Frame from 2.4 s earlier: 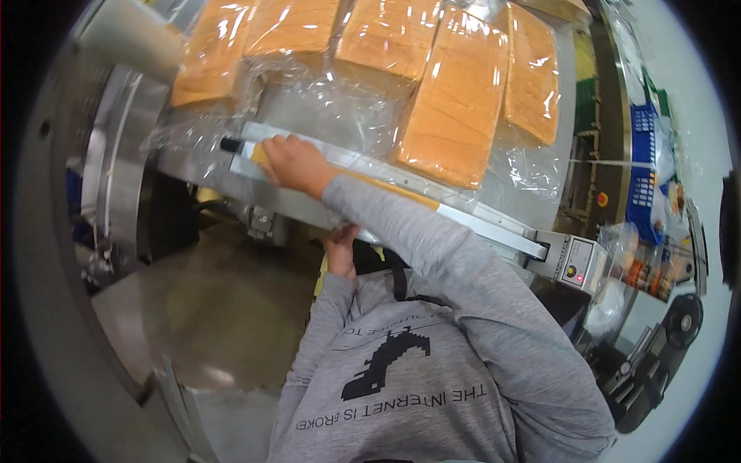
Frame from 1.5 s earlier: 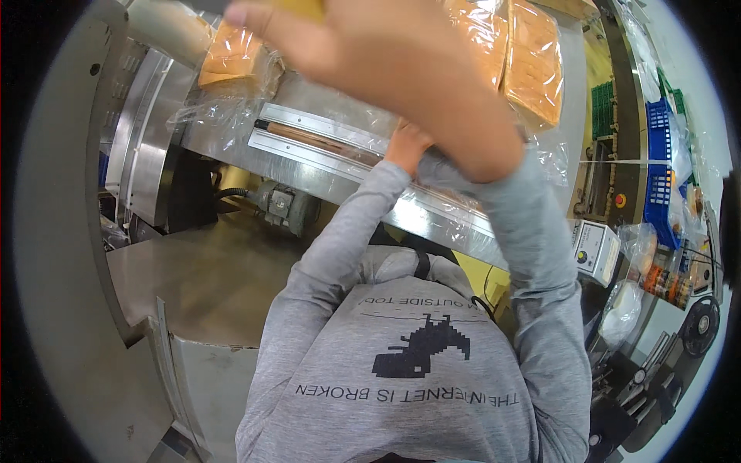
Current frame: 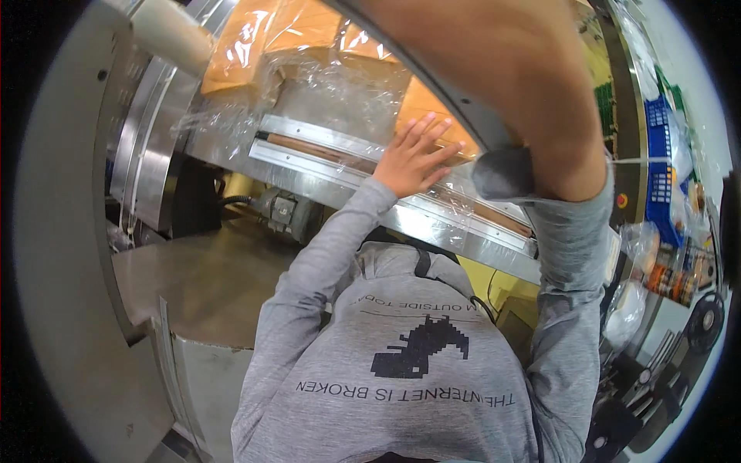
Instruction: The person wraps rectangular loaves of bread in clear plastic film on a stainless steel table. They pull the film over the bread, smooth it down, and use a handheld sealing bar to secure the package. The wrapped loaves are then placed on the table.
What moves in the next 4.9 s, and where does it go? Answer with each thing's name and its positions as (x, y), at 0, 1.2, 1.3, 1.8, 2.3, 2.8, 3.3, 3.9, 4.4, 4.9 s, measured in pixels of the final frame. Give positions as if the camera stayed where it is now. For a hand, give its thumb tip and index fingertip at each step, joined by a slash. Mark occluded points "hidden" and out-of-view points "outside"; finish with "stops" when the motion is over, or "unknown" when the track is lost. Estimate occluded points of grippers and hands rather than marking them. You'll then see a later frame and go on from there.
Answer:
heat sealer arm with yellow tape: (446, 87) (479, 159) (469, 157) (407, 154) stops
bread loaf in clear plastic: (431, 113) outside outside stops
bread loaf in clear plastic: (528, 64) (528, 64) (528, 64) (531, 69) (499, 104) (494, 105) (500, 99) (507, 107) (499, 108) (507, 104)
left hand: (442, 163)/(451, 144) (499, 48)/(470, 22) (507, 102)/(471, 69) (459, 130)/(464, 117) (394, 182)/(394, 173) (295, 174)/(293, 172) (348, 151)/(319, 137) (388, 169)/(376, 179) (363, 195)/(349, 209) (371, 203)/(369, 200)
right hand: outside (260, 11)/outside (276, 8)/outside (350, 246)/(357, 216) (449, 221)/(464, 216) (465, 240)/(466, 247) (486, 237)/(485, 245) (498, 226)/(496, 242) (489, 253)/(488, 264) (516, 127)/(541, 118)

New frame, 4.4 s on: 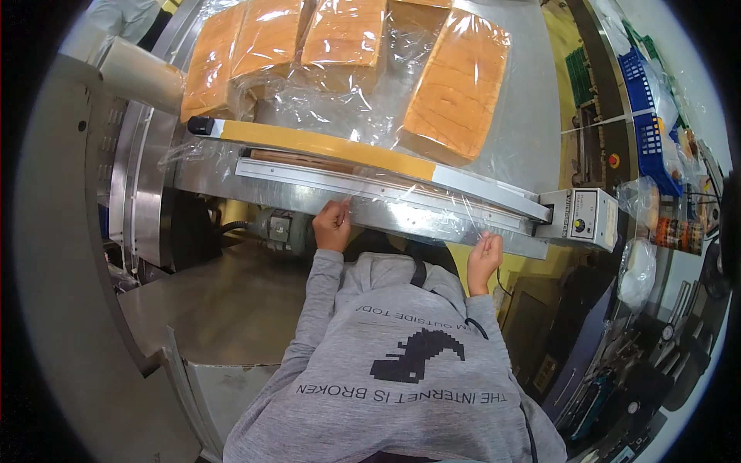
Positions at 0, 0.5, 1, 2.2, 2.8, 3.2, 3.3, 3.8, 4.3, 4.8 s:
heat sealer arm with yellow tape: (370, 156) (370, 156) (370, 156) (308, 149) (372, 152) (386, 168) (387, 172) (402, 151) (381, 163) (349, 152)
bread loaf in clear plastic: (456, 87) (459, 79) (453, 64) (389, 75) (379, 145) (408, 133) (411, 131) (424, 118) (422, 123) (433, 77)
left hand: (348, 201)/(337, 217) (358, 208)/(355, 205) (364, 220)/(361, 216) (362, 228)/(359, 227) (454, 233)/(454, 223) (442, 237)/(445, 236) (451, 237)/(453, 231) (488, 234)/(478, 236) (419, 221)/(420, 212) (415, 220)/(415, 217)
right hand: (485, 235)/(486, 247) (486, 104)/(510, 91) (417, 28)/(424, 18) (313, 157)/(315, 125) (338, 47)/(356, 16) (331, 49)/(344, 4) (336, 53)/(342, 6) (311, 36)/outside (305, 57)/(333, 19) (260, 162)/(277, 138)

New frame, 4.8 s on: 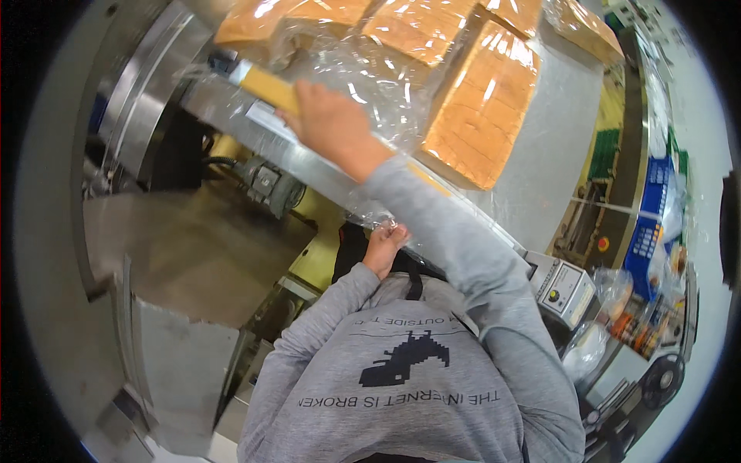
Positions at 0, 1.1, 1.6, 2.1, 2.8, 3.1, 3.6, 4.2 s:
heat sealer arm with yellow tape: (382, 150) (384, 184) (435, 48) (461, 53) (335, 79) (369, 174) (379, 193) (351, 72)
bread loaf in clear plastic: (482, 104) (487, 121) (490, 101) stops
left hand: (404, 227)/(405, 224) (404, 231)/(410, 237) (430, 228)/(431, 215) (450, 155)/(460, 133) (278, 58)/(288, 46) (230, 69)/(224, 60) (278, 83)/(266, 78) (285, 140)/(296, 153)
right hand: (279, 118)/(307, 99) (296, 137)/(313, 123) (327, 32)/(396, 2) (398, 8)/(443, 12) (297, 90)/(339, 48) (284, 137)/(302, 124) (294, 152)/(308, 140) (311, 86)/(359, 44)

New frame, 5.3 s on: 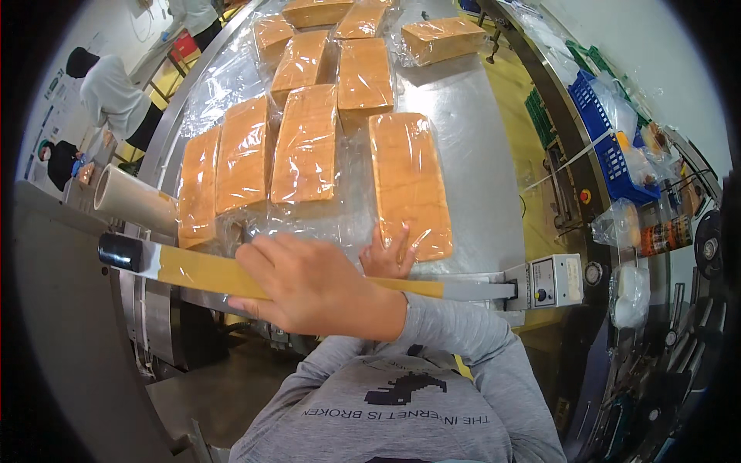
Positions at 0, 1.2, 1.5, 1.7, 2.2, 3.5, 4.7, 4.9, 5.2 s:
heat sealer arm with yellow tape: (336, 284) (282, 294) stops
bread loaf in clear plastic: (365, 75) (365, 75) (356, 77) (362, 66) (373, 99) stops
bread loaf in clear plastic: (410, 183) (454, 95) stops
bread loaf in clear plastic: (306, 145) (306, 145) (306, 145) (306, 145) (306, 145) (377, 199) stops
left hand: (412, 252)/(403, 229) (300, 222)/(260, 220) (268, 255)/(263, 249) (245, 309)/(244, 295) (284, 250)/(274, 240) (333, 316)/(319, 302) (319, 334)/(317, 336) (313, 334)/(305, 322) (321, 324)/(328, 315)
right hand: (242, 308)/(251, 265) (333, 154)/(338, 147) (365, 132)/(354, 119) (371, 110)/(364, 97) (337, 215)/(356, 211) (408, 333)/(431, 318) (462, 337)/(462, 333) (452, 329)/(454, 320) (437, 316)/(438, 319)

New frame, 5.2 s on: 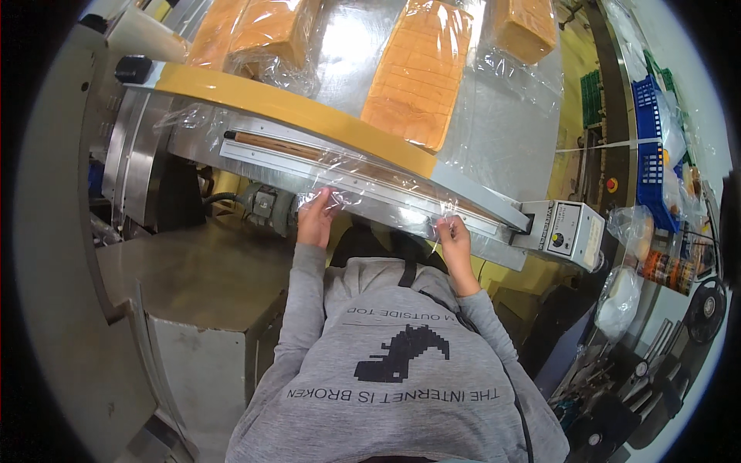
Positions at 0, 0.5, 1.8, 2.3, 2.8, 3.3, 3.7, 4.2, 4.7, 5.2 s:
heat sealer arm with yellow tape: (342, 127) (342, 127) (372, 182) (371, 163) (323, 63) (362, 165) (374, 193) (356, 163) (319, 102) (341, 142)
bread loaf in clear plastic: (418, 74) (421, 77) (429, 96) (422, 88) (429, 51) (423, 66) stops
left hand: (311, 190)/(322, 183) (363, 196)/(369, 194) (392, 220)/(389, 211) (390, 209)/(392, 205) (394, 156)/(374, 134) (258, 141)/(244, 130) (298, 103)/(300, 102) (238, 134)/(237, 125) (327, 164)/(329, 161) (348, 152)/(340, 129)
right hand: (440, 222)/(440, 226) (438, 247)/(454, 243) (278, 160)/(293, 145) (278, 154)/(292, 138) (250, 92)/(289, 56) (272, 147)/(287, 130) (303, 168)/(305, 157) (273, 149)/(285, 131) (256, 107)/(302, 72) (258, 120)/(302, 82)

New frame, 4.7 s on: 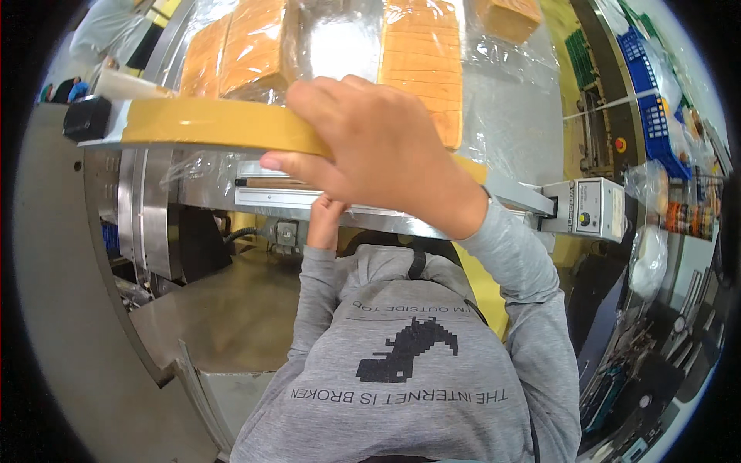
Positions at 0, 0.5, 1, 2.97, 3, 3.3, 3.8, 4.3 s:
heat sealer arm with yellow tape: (324, 133) (352, 169) (376, 181) (423, 204) stops
bread loaf in clear plastic: (507, 17) (507, 17) (507, 17) outside outside outside (526, 85) (518, 101)
bread loaf in clear plastic: (421, 64) (421, 64) (419, 66) (398, 25) stops
left hand: (345, 190)/(346, 186) (365, 176)/(350, 153) (418, 148)/(410, 130) (535, 299)/(519, 297) (546, 292)/(532, 291) (557, 149)/(549, 144) (531, 176)/(503, 183) (511, 177)/(502, 181)
right hand: (271, 166)/(308, 117) (276, 178)/(310, 128) (279, 182)/(300, 144) outside outside outside (558, 32)/(537, 35) (448, 111)/(446, 115)

